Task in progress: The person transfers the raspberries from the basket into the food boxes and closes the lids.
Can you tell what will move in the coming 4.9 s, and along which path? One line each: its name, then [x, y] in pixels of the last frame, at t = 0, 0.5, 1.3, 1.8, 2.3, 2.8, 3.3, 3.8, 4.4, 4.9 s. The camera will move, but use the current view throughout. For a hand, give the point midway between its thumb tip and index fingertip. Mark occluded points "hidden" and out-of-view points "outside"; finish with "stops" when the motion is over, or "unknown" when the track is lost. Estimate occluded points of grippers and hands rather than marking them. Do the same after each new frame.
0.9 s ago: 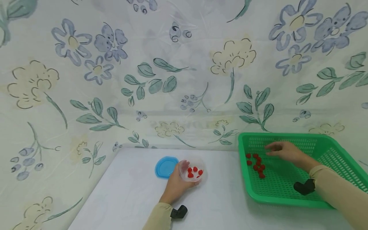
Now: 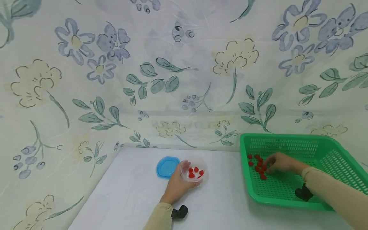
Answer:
red raspberry: [265, 167] [264, 163] [260, 154] [259, 150] [250, 150] [238, 152] [225, 155] [212, 160] [203, 163] [200, 164]
right hand: [254, 167] [253, 164] [249, 153] [246, 149] [237, 151] [225, 153] [214, 157] [201, 161] [193, 164] [190, 165]

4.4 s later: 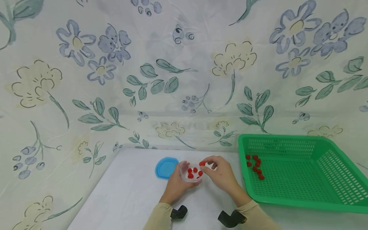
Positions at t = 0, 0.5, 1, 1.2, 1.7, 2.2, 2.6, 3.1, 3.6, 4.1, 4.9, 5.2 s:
red raspberry: [202, 164] [199, 165] [197, 167] [197, 167] [195, 171] stops
right hand: [192, 165] [190, 165] [188, 167] [187, 167] [187, 167] [187, 165] [188, 163] [199, 156] [218, 147] [235, 140] [246, 144] [246, 153]

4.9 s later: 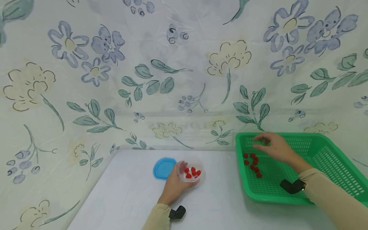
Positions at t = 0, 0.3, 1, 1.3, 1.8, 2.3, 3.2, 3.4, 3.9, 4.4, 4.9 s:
red raspberry: [259, 175] [259, 175] [259, 175] [259, 174] [258, 173] [254, 166] [251, 155] [249, 152] [240, 153] [226, 158] [213, 160]
right hand: [243, 142] [243, 151] [249, 169] [250, 174] [248, 176] [243, 167] [239, 154] [237, 152] [229, 153] [216, 158] [202, 161]

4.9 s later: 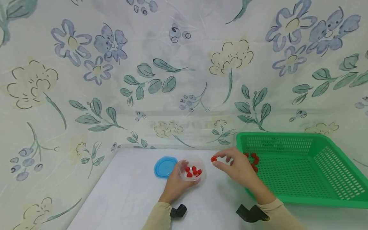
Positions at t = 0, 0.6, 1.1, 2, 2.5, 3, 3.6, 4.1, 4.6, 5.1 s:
red raspberry: [214, 159] [200, 163] [194, 166] [194, 168] hidden hidden hidden hidden hidden hidden
right hand: [204, 160] [191, 163] [185, 166] [184, 168] [184, 166] [188, 160] [204, 152] [218, 146] [233, 141] [243, 141]

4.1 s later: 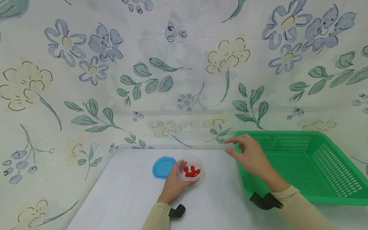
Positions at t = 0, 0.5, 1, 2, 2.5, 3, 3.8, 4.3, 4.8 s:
red raspberry: [254, 168] [254, 168] [254, 168] [254, 168] [254, 166] [254, 166] [251, 155] [251, 147] [240, 152]
right hand: [216, 146] [231, 140] [241, 140] [243, 161] [244, 165] [244, 167] [240, 157] [239, 149] [229, 154]

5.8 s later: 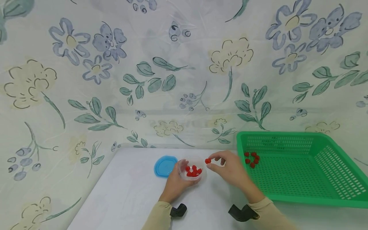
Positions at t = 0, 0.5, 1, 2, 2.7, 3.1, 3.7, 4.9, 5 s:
red raspberry: [208, 161] [198, 161] [192, 160] [188, 166] hidden hidden hidden hidden hidden
right hand: [198, 162] [190, 162] [183, 161] [182, 162] [183, 157] [193, 152] [214, 146] [242, 141] [243, 142]

